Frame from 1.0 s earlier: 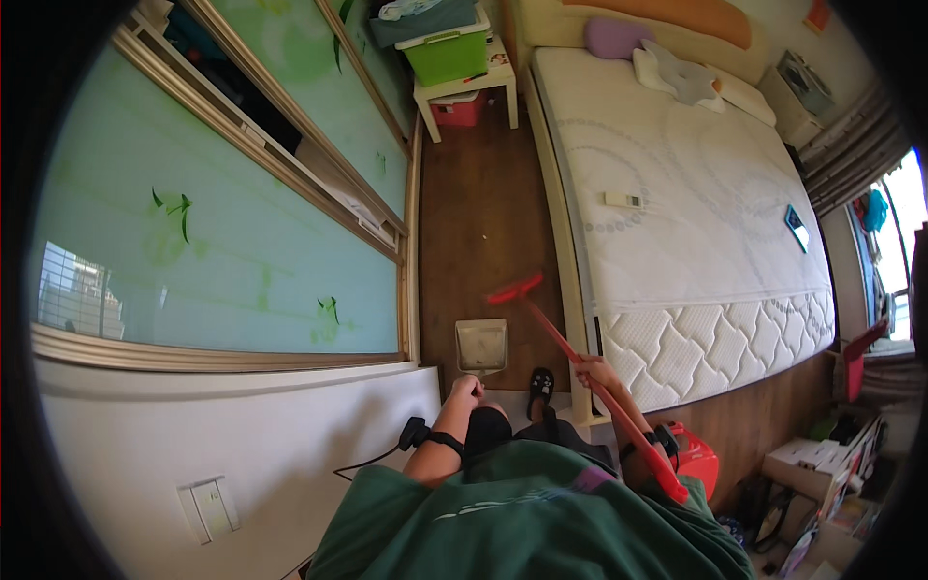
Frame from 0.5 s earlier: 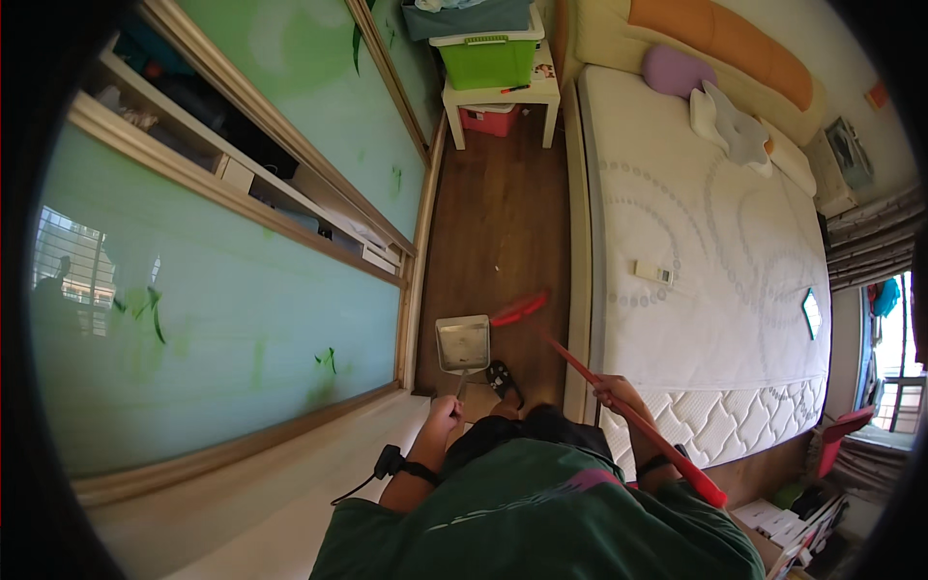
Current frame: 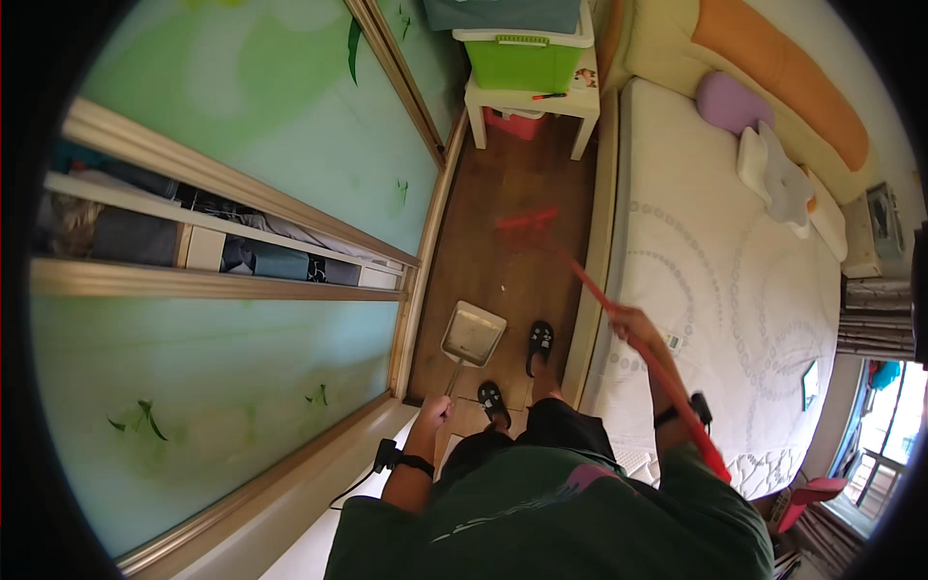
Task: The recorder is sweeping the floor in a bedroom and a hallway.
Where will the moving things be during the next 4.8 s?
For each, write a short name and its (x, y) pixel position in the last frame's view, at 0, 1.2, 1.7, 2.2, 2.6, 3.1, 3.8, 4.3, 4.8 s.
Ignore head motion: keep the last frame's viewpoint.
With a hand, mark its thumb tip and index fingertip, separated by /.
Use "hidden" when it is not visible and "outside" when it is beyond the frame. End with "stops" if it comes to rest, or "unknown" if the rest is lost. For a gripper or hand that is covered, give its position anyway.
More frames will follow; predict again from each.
red long-handled broom: (589, 284) (572, 347) (573, 311) (557, 345) (555, 256) (585, 307) (575, 350) (570, 406) (549, 360)
metal long-handled dustpan: (473, 335) (485, 321) (473, 325) (472, 335) (473, 344) (475, 349) (472, 382) (466, 408) (467, 411)
left hand: (449, 399)/(448, 402) (476, 376)/(476, 373) (464, 388)/(466, 392) (462, 410)/(464, 407) (478, 429)/(479, 430) (491, 429)/(488, 428) (496, 445)/(495, 447) (494, 455)/(496, 455) (502, 464)/(502, 464)
right hand: (610, 314)/(604, 310) (598, 364)/(592, 370) (600, 326)/(593, 331) (597, 368)/(588, 366) (572, 267)/(567, 266) (634, 322)/(626, 314) (624, 365)/(612, 354) (598, 410)/(590, 403) (565, 357)/(571, 364)

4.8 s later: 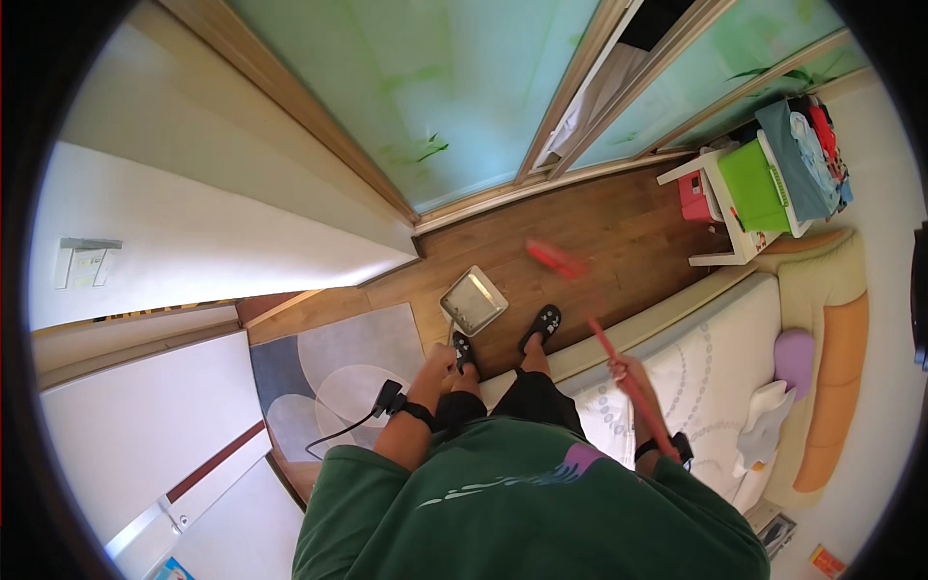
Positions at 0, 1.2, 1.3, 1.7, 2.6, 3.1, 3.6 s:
red long-handled broom: (603, 339) (488, 315) (441, 335) (307, 416) (228, 461) (235, 498) (198, 507)
metal long-handled dustpan: (473, 302) (359, 420) (347, 441) (322, 502) (308, 568) (352, 569) (345, 562)
left hand: (444, 369)/(446, 369) (409, 490)/(410, 493) (406, 497)/(408, 500) (381, 523)/(381, 525) (345, 578)/(344, 576) (364, 570)/(363, 569) (368, 577)/(374, 578)
right hand: (616, 350)/(614, 359) (512, 303)/(513, 310) (465, 311)/(467, 322) (305, 393)/(315, 399) (219, 453)/(221, 451) (221, 497)/(228, 490) (204, 511)/(209, 513)

